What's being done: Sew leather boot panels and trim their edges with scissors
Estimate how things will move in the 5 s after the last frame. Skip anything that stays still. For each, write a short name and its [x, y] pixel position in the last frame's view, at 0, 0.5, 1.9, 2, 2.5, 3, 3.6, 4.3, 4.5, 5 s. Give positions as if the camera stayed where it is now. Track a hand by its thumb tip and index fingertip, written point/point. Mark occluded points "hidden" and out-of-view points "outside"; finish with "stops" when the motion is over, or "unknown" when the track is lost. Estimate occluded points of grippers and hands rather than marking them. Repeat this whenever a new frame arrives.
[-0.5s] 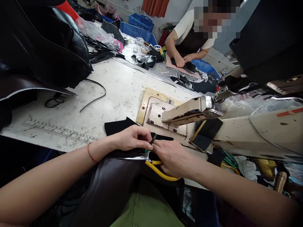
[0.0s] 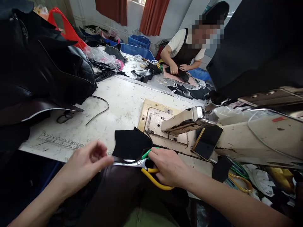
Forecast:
scissors with yellow and green handles: [143, 164] [144, 160] [190, 182] [204, 164] [131, 103] [150, 201] [150, 199] [145, 200] [145, 200] [135, 199]
brown leather boot panel with black lining: [124, 175] [125, 180] [135, 179] [135, 171] [118, 136] [126, 133] [126, 132] stops
left hand: [117, 156]/[111, 153] [117, 167]/[121, 160] unknown
right hand: [159, 169]/[154, 165] [158, 164]/[155, 162] [175, 188]/[179, 184] [181, 168]/[186, 167] [142, 117]/[145, 116] [156, 195]/outside [156, 193]/outside [152, 194]/outside [151, 196]/outside [141, 197]/outside

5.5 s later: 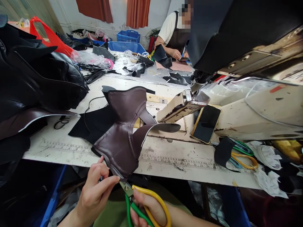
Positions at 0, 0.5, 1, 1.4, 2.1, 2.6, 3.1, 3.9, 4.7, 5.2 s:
scissors with yellow and green handles: [129, 190] [125, 184] [122, 188] [112, 190] [104, 183] [111, 185] [115, 192] [117, 196] [114, 200] hidden
brown leather boot panel with black lining: [121, 127] [120, 127] [116, 133] [115, 138] [112, 135] [112, 132] [107, 139] [101, 143] [103, 141] [101, 143]
left hand: [111, 177]/[119, 178] [110, 186]/[118, 190] [97, 174]/[97, 178] [95, 184]/[93, 189] [73, 166]/[72, 165] [78, 165]/[77, 159] [77, 184]/[75, 178] [64, 194]/[71, 188] [70, 190]/[77, 189] [57, 189]/[65, 183]
right hand: [135, 184]/[135, 221] [133, 178]/[128, 212] [123, 189]/[130, 217] [116, 186]/[119, 217] [109, 178]/[105, 211] [120, 175]/[116, 217] [125, 177]/outside [129, 179]/[121, 217] [125, 188]/[117, 222] unknown

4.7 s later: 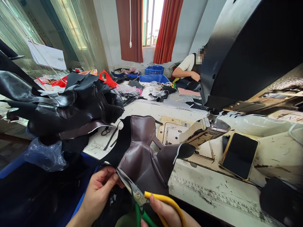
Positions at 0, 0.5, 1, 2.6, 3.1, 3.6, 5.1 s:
scissors with yellow and green handles: [141, 199] hidden hidden [185, 164] [172, 168] outside [168, 209]
brown leather boot panel with black lining: [138, 147] [137, 148] [139, 150] [148, 156] [145, 153] [144, 153] [141, 153]
left hand: [119, 173]/[119, 177] [113, 169]/[113, 170] [113, 174]/[112, 179] unknown

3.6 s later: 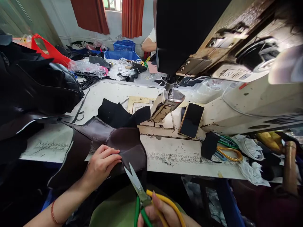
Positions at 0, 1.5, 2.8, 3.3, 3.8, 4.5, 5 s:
scissors with yellow and green handles: [144, 197] [135, 184] [125, 176] [118, 183] [119, 183] [114, 176] [108, 171]
brown leather boot panel with black lining: [108, 140] [105, 140] [103, 142] [99, 144] stops
left hand: [119, 158]/[122, 157] [118, 168]/[118, 177] [105, 159]/[105, 162] [100, 170]/[99, 178] [99, 171]/[99, 178] [98, 172]/[97, 181] [92, 174]/[89, 182]
right hand: [155, 189]/outside [140, 181]/[141, 215] [126, 177]/[131, 203] [120, 187]/[126, 213] [117, 189]/[127, 212] [114, 175]/[118, 206] [110, 170]/[114, 198]

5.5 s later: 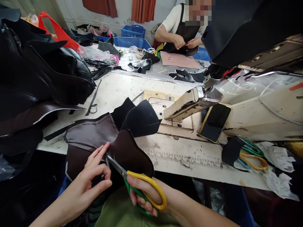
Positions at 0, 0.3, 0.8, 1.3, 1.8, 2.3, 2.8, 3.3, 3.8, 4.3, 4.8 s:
scissors with yellow and green handles: [125, 174] [132, 170] [163, 160] [173, 152] [146, 123] [160, 141] [160, 146] [158, 144] stops
brown leather boot panel with black lining: [114, 139] [113, 141] [123, 139] [129, 137] [135, 136] [135, 134] [135, 137] [134, 136] stops
thin dark leather trimming: [107, 162] [108, 160] [124, 158] [137, 157] [143, 152] stops
left hand: [108, 177]/[105, 184] [99, 174]/[97, 179] [118, 166]/[119, 151] [133, 167]/[136, 150] [135, 154]/[138, 150] [136, 147]/[137, 149] [136, 144]/[137, 149] stops
right hand: [127, 175]/[134, 204] [132, 171]/[142, 199] [169, 164]/[168, 196] [162, 155]/[171, 153] [146, 134]/[147, 130] [163, 144]/[166, 140] [172, 146]/[170, 144] [170, 140]/[168, 140] stops

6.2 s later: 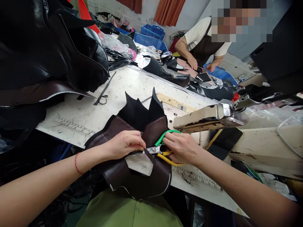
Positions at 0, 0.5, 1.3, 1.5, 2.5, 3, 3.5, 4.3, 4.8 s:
scissors with yellow and green handles: [157, 150] [162, 150] [159, 149] [157, 149] [148, 151] [145, 151] [136, 152] [116, 172] [175, 123]
brown leather boot panel with black lining: [141, 135] [141, 135] [141, 134] [140, 135] [139, 135] [136, 138] [130, 139] [133, 133] [138, 144]
thin dark leather trimming: [149, 156] [148, 158] [149, 156] [149, 155] [147, 145] [144, 139] [139, 126] [132, 112] [110, 110]
left hand: [143, 147]/[144, 150] [142, 148]/[143, 153] [143, 146]/[144, 151] [143, 146]/[144, 151] [140, 140]/[139, 144] [136, 135]/[138, 139] [130, 125]/[131, 128] [126, 115]/[126, 118] [109, 119]/[108, 124]
right hand: [173, 149]/[169, 147] [178, 146]/[175, 147] [174, 143]/[171, 146] [172, 144]/[169, 145] [165, 145]/[162, 147] [157, 147]/[153, 145] [148, 148]/[146, 145] [124, 157]/[129, 157] [165, 131]/[176, 129]

